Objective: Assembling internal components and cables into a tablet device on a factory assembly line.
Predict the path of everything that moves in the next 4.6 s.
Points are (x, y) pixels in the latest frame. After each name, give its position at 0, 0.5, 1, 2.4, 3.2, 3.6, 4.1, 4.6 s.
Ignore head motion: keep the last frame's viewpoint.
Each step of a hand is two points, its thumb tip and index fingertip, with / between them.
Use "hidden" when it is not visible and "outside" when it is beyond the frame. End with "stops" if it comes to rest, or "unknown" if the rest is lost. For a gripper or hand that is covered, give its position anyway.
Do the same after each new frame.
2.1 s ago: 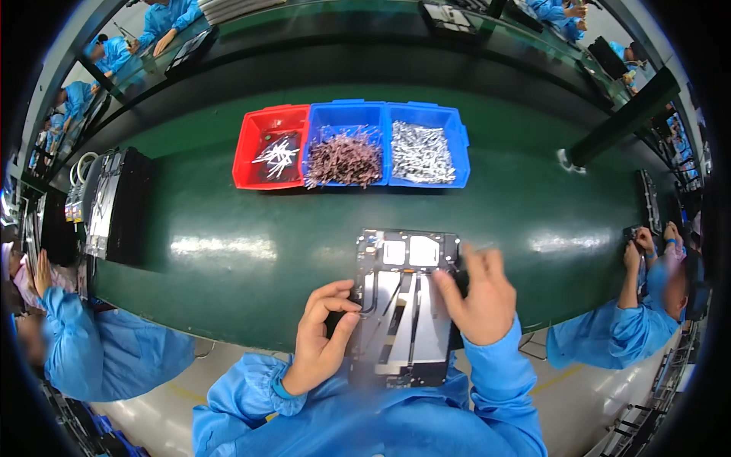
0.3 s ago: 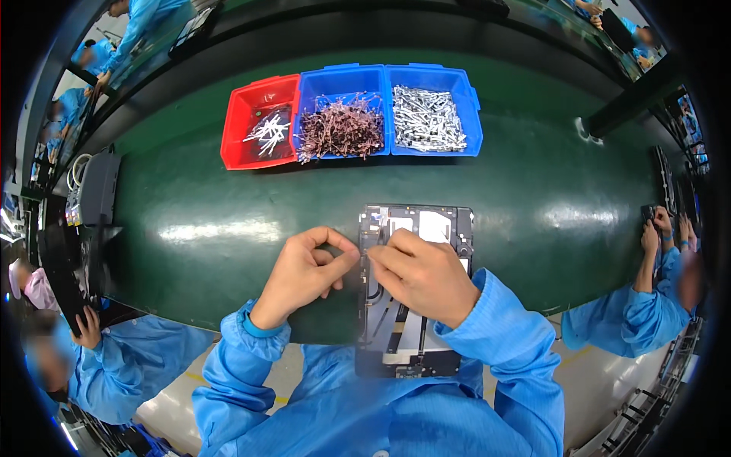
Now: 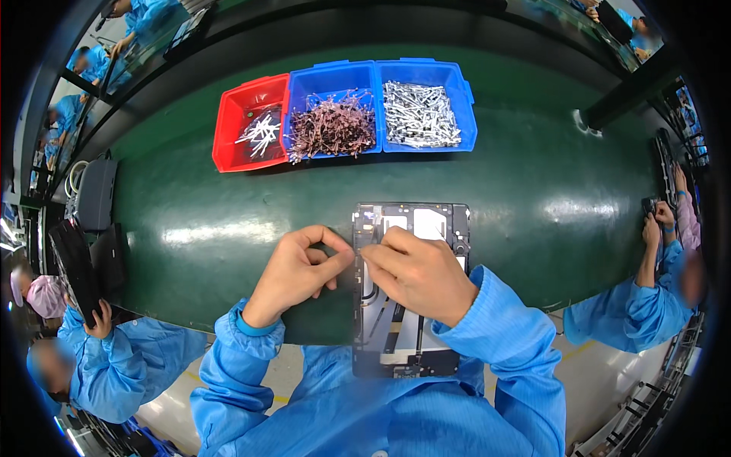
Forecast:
small white side-button flex strip: hidden hidden hidden (376, 234) (377, 251) (373, 252) hidden hidden
left hand: (351, 255)/(344, 254) (350, 256)/(344, 256) (351, 257)/(342, 254) (366, 242)/(369, 228) (367, 271)/(377, 267) (360, 241)/(361, 246) (243, 144)/(246, 145) (370, 308)/(361, 277)

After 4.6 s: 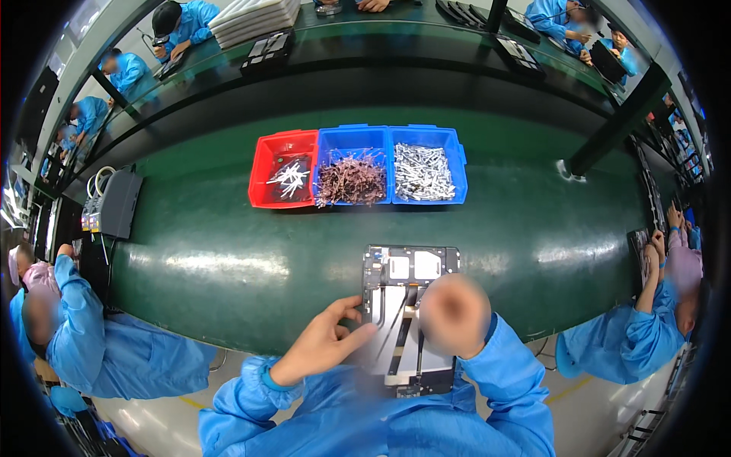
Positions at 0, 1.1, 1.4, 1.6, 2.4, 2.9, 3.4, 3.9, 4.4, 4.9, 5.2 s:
open black tablet chassis: (408, 320) (307, 271) (312, 270) (315, 270) (321, 276) (324, 279) (327, 279) (329, 283) (313, 278) (347, 281) (348, 288)
small white side-button flex strip: hidden (329, 330) (335, 324) (337, 319) (343, 331) (346, 329) (352, 332) (357, 326) (336, 320) (374, 349) (383, 344)
left hand: (373, 332)/(366, 308) (334, 310)/(324, 293) (335, 304)/(320, 278) (339, 304)/(327, 302) (340, 307)/(325, 299) (338, 305)/(314, 272) (335, 305)/(315, 275) (335, 306)/(319, 275) (328, 309)/(314, 276) (348, 322)/(349, 313) (344, 319)/(340, 293)
right hand: (425, 298)/(431, 299) (336, 330)/(341, 326) (340, 321)/(348, 321) (341, 320)/(348, 319) (347, 332)/(353, 328) (350, 333)/(358, 328) (351, 318)/(351, 307) (355, 350)/(357, 308) (403, 290)/(393, 269) (373, 333)/(373, 313) (374, 345)/(374, 294)

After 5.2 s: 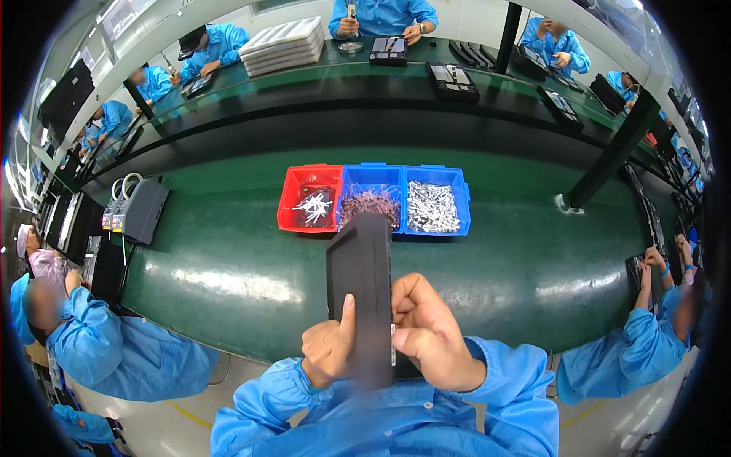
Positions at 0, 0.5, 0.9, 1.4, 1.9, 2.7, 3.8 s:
open black tablet chassis: (365, 298) (366, 295) (368, 299) (367, 297) (367, 300) (363, 297) (374, 314)
left hand: (357, 333)/(356, 308) (354, 332)/(355, 303) (362, 335)/(360, 326) (353, 333)/(356, 299) (356, 333)/(357, 306) (351, 333)/(350, 303) (393, 373)/(359, 312)
right hand: (385, 346)/(388, 302) (389, 341)/(389, 302) (393, 335)/(392, 307) (389, 367)/(395, 310) (393, 336)/(393, 303) (395, 359)/(400, 298) (402, 316)/(398, 304)

